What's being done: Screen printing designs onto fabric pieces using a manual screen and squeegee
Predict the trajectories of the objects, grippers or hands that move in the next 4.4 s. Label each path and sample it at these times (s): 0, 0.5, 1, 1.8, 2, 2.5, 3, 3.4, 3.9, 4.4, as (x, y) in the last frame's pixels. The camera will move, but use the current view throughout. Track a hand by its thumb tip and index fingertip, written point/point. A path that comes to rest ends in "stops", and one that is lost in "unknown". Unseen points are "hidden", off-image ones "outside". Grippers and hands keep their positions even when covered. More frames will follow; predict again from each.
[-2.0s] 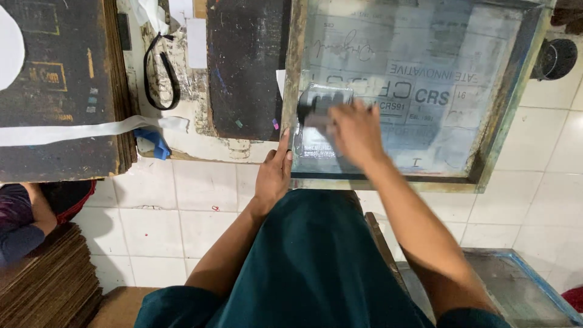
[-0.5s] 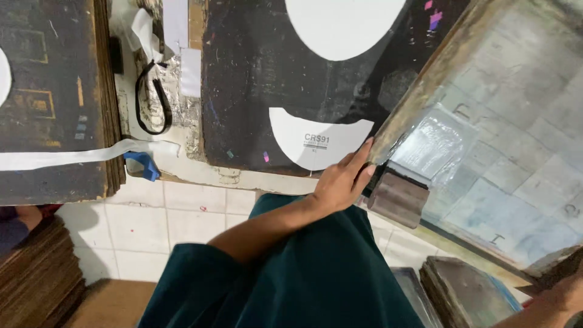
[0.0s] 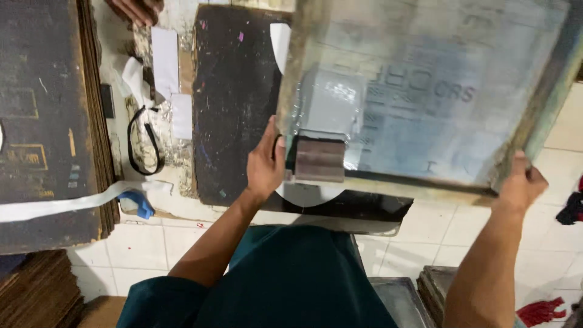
wooden-framed printing screen: (426, 80) (414, 64) (414, 62) (411, 49) stops
small brown squeegee: (320, 159) (320, 137) (320, 134) (321, 111) (331, 58) (328, 55) (333, 50) (322, 99) (331, 44) (318, 136)
left hand: (281, 142)/(273, 117) (283, 122)/(268, 98) (287, 125)/(269, 95) (283, 119)/(270, 92) (284, 120)/(269, 93) (283, 121)/(268, 93) (284, 119)/(269, 91) (284, 123)/(270, 91) (283, 127)/(267, 91) (280, 111)/(270, 90)
right hand: (522, 151)/(521, 173) (512, 124)/(518, 150) (503, 124)/(516, 150) (327, 127)/(321, 107) (341, 76)/(336, 56) (342, 73)/(335, 54) (345, 70)/(338, 53) (331, 115)/(325, 96) (339, 62)/(342, 45) (345, 163)/(348, 130)

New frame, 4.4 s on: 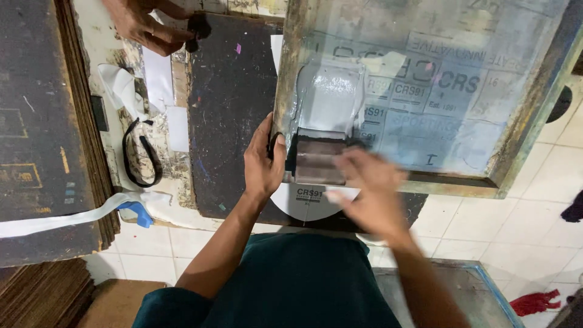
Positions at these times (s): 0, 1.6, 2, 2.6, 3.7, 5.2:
wooden-framed printing screen: (423, 77) outside outside (397, 210) (396, 191) (392, 217)
small brown squeegee: (321, 159) outside outside (299, 268) (302, 256) (312, 220)
left hand: (281, 139)/(270, 114) outside outside (265, 260)/(258, 235) (270, 242)/(261, 220) (273, 242)/(271, 221)

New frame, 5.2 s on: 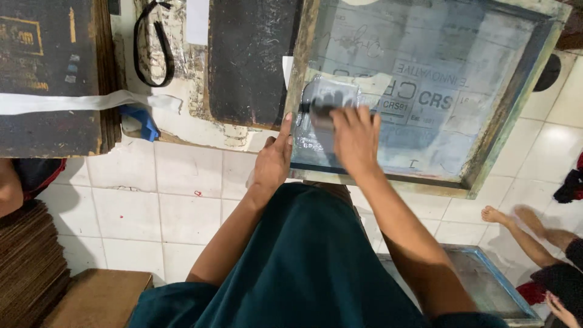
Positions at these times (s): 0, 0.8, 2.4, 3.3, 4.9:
wooden-framed printing screen: (419, 91) (422, 90) (406, 87) outside (492, 52)
small brown squeegee: (332, 116) (340, 86) (323, 164) (387, 95) (363, 108)
left hand: (291, 141)/(290, 116) (290, 142)/(290, 116) (292, 142)/(268, 118) (355, 59)/(354, 36) outside
right hand: (337, 129)/(332, 116) (344, 99)/(344, 84) (479, 121)/(513, 119) unknown

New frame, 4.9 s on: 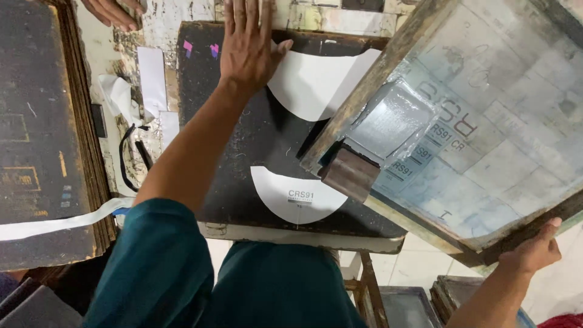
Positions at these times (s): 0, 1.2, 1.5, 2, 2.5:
wooden-framed printing screen: (483, 114) (481, 116) (476, 99) (412, 74) (407, 67)
small brown squeegee: (351, 173) (349, 175) (352, 167) (310, 171) (308, 161)
right hand: (556, 218)/(538, 232) (558, 219)/(544, 244) (576, 198)/(566, 204) (548, 109)/(551, 139) (543, 99)/(547, 128)

